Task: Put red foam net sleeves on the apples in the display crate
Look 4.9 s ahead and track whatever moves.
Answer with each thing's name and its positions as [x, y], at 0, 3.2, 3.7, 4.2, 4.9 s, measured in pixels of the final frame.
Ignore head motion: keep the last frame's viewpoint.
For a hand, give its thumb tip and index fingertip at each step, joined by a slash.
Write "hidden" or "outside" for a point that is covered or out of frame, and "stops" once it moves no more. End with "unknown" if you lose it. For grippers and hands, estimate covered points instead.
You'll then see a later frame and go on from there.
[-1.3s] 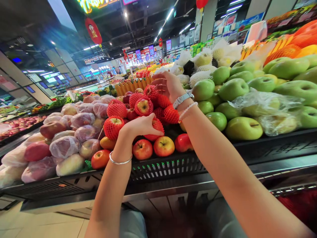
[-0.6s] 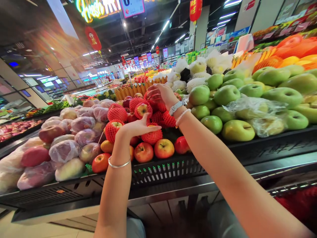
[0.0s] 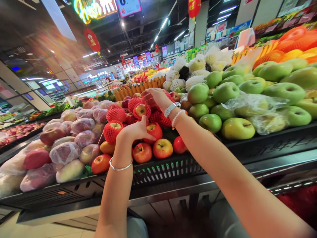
bunch of red foam net sleeves: hidden hidden [211, 32] [220, 67] [213, 75]
left hand: [155, 140]/[149, 117] [147, 107]/[147, 109] [144, 107]/[144, 110] [148, 108]/[147, 112] [148, 108]/[148, 112]

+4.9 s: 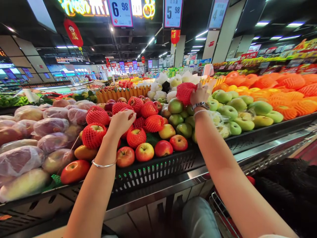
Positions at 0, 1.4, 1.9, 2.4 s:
red foam net sleeve: hidden [149, 107] [122, 95] [126, 104]
right hand: [194, 90]/[194, 87] [158, 102]/[163, 100] [135, 89]/[132, 85] [132, 101]/[131, 98]

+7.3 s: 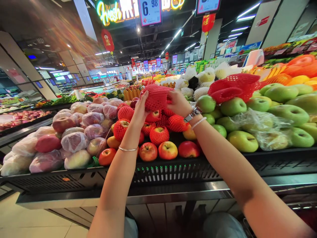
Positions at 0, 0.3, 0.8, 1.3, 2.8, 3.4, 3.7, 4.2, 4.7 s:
red foam net sleeve: [156, 98] [151, 95] [156, 98] [153, 96] [166, 88] [162, 89] [159, 96] [168, 101] [167, 100]
red apple: [156, 99] [151, 96] [156, 99] [154, 97] [166, 88] [162, 90] [158, 96] [166, 101] [165, 99]
left hand: [148, 90]/[151, 92] [138, 90]/[146, 92] [142, 88]/[153, 92] [147, 90]/[154, 93] [163, 94]/[156, 96] [162, 100]/[147, 86] [167, 106]/[149, 89] [170, 108]/[156, 94] [171, 107]/[155, 92]

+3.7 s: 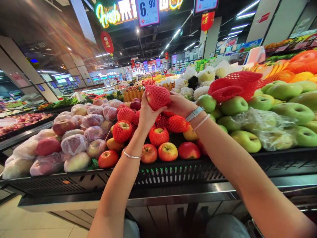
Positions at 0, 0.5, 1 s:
red foam net sleeve: [158, 97] [167, 101] [166, 100]
red apple: [157, 97] [165, 101] [164, 100]
left hand: [166, 106]/[148, 89] [170, 109]/[155, 95] [171, 107]/[154, 93]
right hand: [163, 96]/[160, 93] [175, 80]/[167, 91] [173, 83]/[165, 95]

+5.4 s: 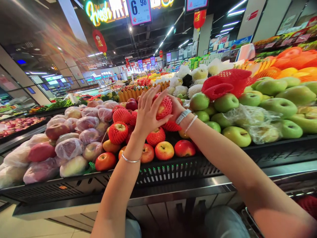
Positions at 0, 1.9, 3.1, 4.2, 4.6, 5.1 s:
left hand: [171, 114]/[166, 90] [172, 114]/[160, 91] [163, 110]/[159, 92] [165, 111]/[154, 94] [164, 111]/[154, 95] [166, 113]/[158, 96]
right hand: [161, 96]/[156, 96] [157, 99]/[148, 94] [155, 100]/[149, 101] [158, 92]/[149, 96] [158, 93]/[151, 96] [156, 94]/[155, 97]

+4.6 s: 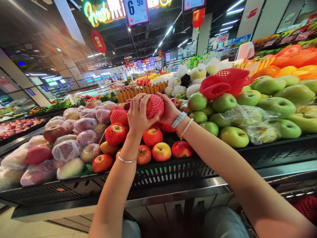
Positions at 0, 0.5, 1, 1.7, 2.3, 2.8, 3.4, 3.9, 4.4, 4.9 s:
red foam net sleeve: [155, 106] [155, 108] [156, 107] [159, 105] [128, 95] [127, 113] [128, 119] [130, 121] stops
red apple: [154, 106] [154, 108] [155, 107] [157, 104] [128, 95] [127, 113] [127, 119] [129, 120] stops
red foam net sleeve: hidden hidden hidden hidden hidden hidden hidden hidden [195, 81] [161, 94]
left hand: [160, 112]/[150, 96] [162, 115]/[154, 98] [163, 114]/[155, 98] [166, 117]/[152, 90] [130, 94]/[118, 89] [131, 112]/[120, 105] [132, 120]/[122, 109] [138, 125]/[124, 111] [116, 96]/[120, 97] [146, 106]/[150, 98]
right hand: [155, 94]/[147, 98] [152, 95]/[151, 98] [155, 99]/[153, 100] [159, 94]/[154, 96] [168, 78]/[157, 87] [171, 85]/[165, 85] [171, 86]/[165, 85] [194, 81]/[196, 83] [207, 72]/[199, 66] [166, 88]/[169, 77]

